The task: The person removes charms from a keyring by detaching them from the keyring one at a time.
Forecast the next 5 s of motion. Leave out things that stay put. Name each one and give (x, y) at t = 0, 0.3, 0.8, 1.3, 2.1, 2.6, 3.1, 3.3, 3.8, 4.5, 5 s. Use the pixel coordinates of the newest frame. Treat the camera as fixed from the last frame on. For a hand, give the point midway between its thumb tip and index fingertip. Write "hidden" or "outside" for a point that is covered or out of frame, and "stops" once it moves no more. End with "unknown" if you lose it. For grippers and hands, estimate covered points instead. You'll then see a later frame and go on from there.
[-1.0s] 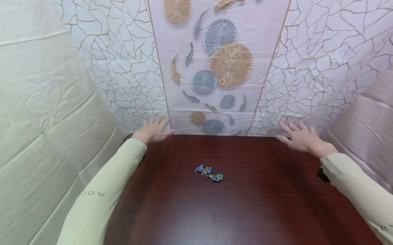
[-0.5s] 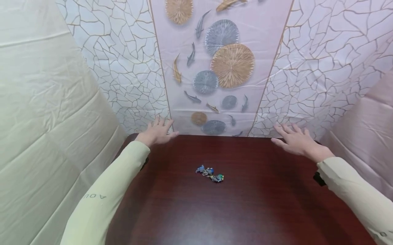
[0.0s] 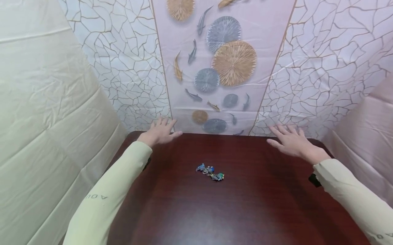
left hand: (183, 125) (186, 127) (192, 130) (196, 132) (201, 138) (204, 144) (207, 150) (208, 152) (210, 157) (211, 171) (211, 175)

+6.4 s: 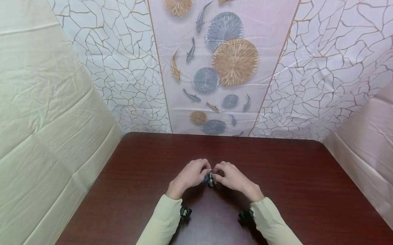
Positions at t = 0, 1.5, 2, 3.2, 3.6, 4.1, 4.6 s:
keyring with blue charms: (209, 178) (213, 164) (216, 164) (220, 168) (220, 168) (222, 161) (223, 161)
green charm: hidden (216, 168) (222, 160) (224, 165) (224, 164) (225, 161) (228, 161)
left hand: (213, 169) (216, 155) (220, 161) stops
right hand: (217, 174) (218, 161) (227, 154) (227, 154) stops

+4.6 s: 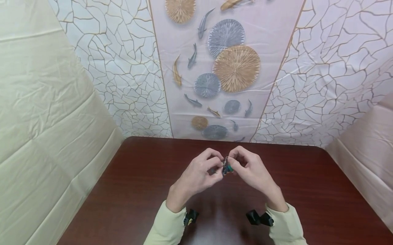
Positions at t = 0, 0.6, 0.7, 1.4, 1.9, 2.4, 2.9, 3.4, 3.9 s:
green charm: (230, 167) (238, 161) (239, 161) (239, 163) (235, 166) (239, 164) stops

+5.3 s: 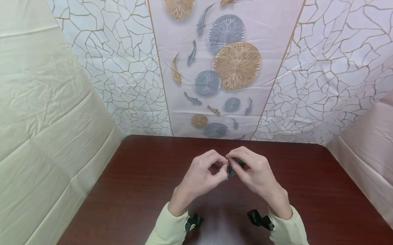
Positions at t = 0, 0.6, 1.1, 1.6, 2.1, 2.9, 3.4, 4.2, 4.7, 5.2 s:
keyring with blue charms: (229, 170) (227, 167) (227, 170) (225, 173) (223, 175) (222, 175) (220, 172) (221, 177) stops
green charm: (240, 162) (240, 160) (240, 161) (241, 164) (239, 166) (239, 168) (237, 167) (238, 170) stops
left hand: (228, 166) (224, 164) (227, 163) (228, 157) (228, 160) (225, 161) unknown
right hand: (232, 158) (231, 156) (232, 157) (233, 160) (231, 163) (230, 165) (227, 166) stops

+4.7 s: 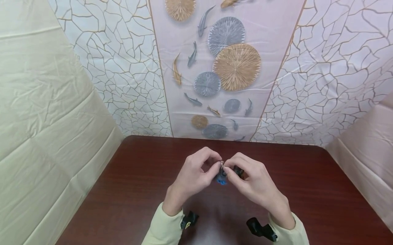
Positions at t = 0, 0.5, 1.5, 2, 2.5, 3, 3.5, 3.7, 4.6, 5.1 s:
keyring with blue charms: (221, 175) (220, 176) (220, 176) (222, 178) (222, 178) (221, 178) (212, 174) stops
green charm: (238, 171) (238, 172) (236, 171) (237, 171) (238, 173) (237, 173) (237, 175) (238, 171) (247, 179) (263, 184)
right hand: (228, 169) (227, 169) (226, 168) (227, 169) (228, 170) (227, 171) (226, 172) (228, 170) (247, 172) (260, 177)

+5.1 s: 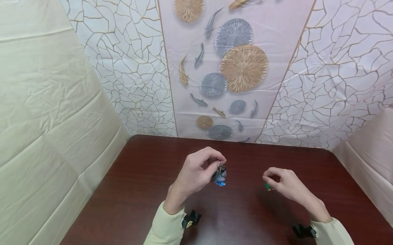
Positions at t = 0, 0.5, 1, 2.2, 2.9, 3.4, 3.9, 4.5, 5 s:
keyring with blue charms: (221, 175) (221, 175) (220, 174) (220, 175) (221, 175) (223, 176) (223, 177) (223, 177) (228, 178)
green charm: (269, 186) (279, 193) (284, 196) (285, 198) (285, 198) (285, 198) (285, 198) hidden hidden
right hand: (266, 178) (276, 184) (281, 187) (283, 181) (273, 175) (261, 170) (245, 169) (231, 178) (241, 175)

